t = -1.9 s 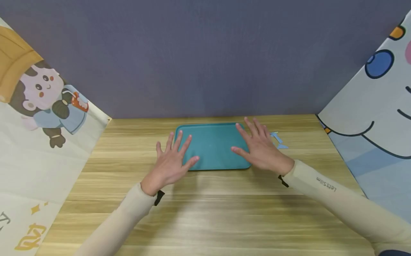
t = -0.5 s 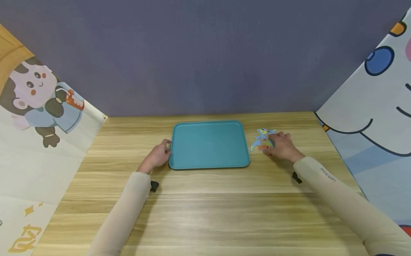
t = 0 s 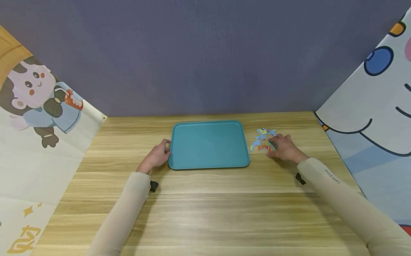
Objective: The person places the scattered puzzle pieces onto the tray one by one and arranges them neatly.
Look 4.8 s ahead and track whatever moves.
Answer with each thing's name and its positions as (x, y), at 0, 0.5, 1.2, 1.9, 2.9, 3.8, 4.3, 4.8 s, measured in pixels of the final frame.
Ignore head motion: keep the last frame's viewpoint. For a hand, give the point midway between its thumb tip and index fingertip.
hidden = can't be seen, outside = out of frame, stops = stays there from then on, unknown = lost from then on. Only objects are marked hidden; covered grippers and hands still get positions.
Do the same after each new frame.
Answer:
small orange puzzle piece: hidden hidden (264, 143) (247, 138) (221, 132) (200, 134) (189, 133) (185, 136)
right hand: (271, 147) (271, 149) (267, 147) (248, 138) (220, 132) (198, 134) (188, 133) (184, 133)

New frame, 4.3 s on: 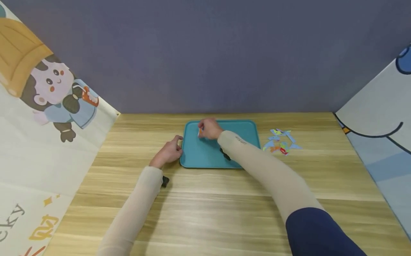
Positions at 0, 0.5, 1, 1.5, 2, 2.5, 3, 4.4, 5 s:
right hand: (199, 132) (195, 132) (198, 130) (217, 126) (235, 128) (253, 128) (269, 134) (287, 148) (287, 148)

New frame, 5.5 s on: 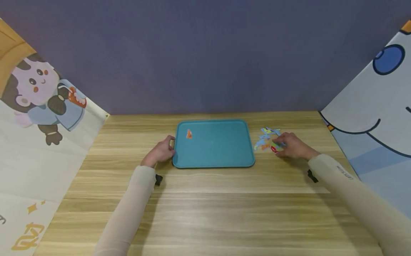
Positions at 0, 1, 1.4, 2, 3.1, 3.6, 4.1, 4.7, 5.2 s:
red and green puzzle piece: (275, 147) (273, 140) (261, 131) (237, 126) (204, 132) (198, 133) stops
right hand: (279, 148) (276, 142) (265, 136) (240, 129) (205, 135) (199, 136) (199, 135) (214, 127) (238, 124)

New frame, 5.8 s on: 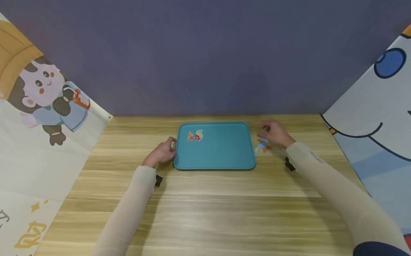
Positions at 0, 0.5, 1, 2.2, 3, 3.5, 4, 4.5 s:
small light blue puzzle piece: (263, 141) (263, 141) (265, 139) (270, 140) (267, 136) (260, 135) (251, 133) (237, 132)
right hand: (261, 132) (268, 134) (269, 140) (271, 141) (269, 138) (260, 136) (252, 134) (237, 133)

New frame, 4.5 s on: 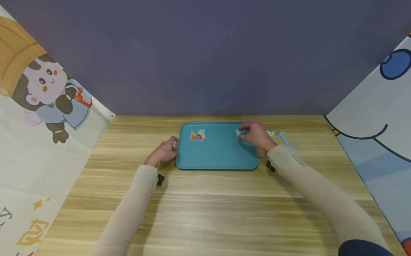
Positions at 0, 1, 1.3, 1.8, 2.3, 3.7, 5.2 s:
small light blue puzzle piece: (240, 132) (214, 135) (211, 136) stops
right hand: (240, 133) (215, 137) (211, 138) (210, 138) (211, 135) (263, 130) (273, 130)

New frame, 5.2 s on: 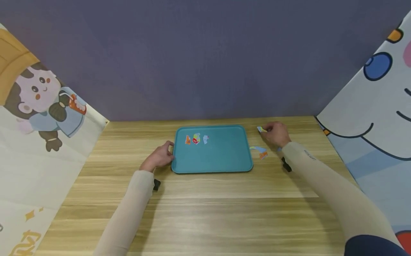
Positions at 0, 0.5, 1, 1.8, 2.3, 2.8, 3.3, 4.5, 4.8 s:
blue and yellow puzzle piece: (262, 129) (253, 125) (235, 128) (215, 140) stops
right hand: (266, 131) (256, 127) (238, 131) (219, 141) (220, 141) (223, 137) (239, 132) (279, 141) (279, 142)

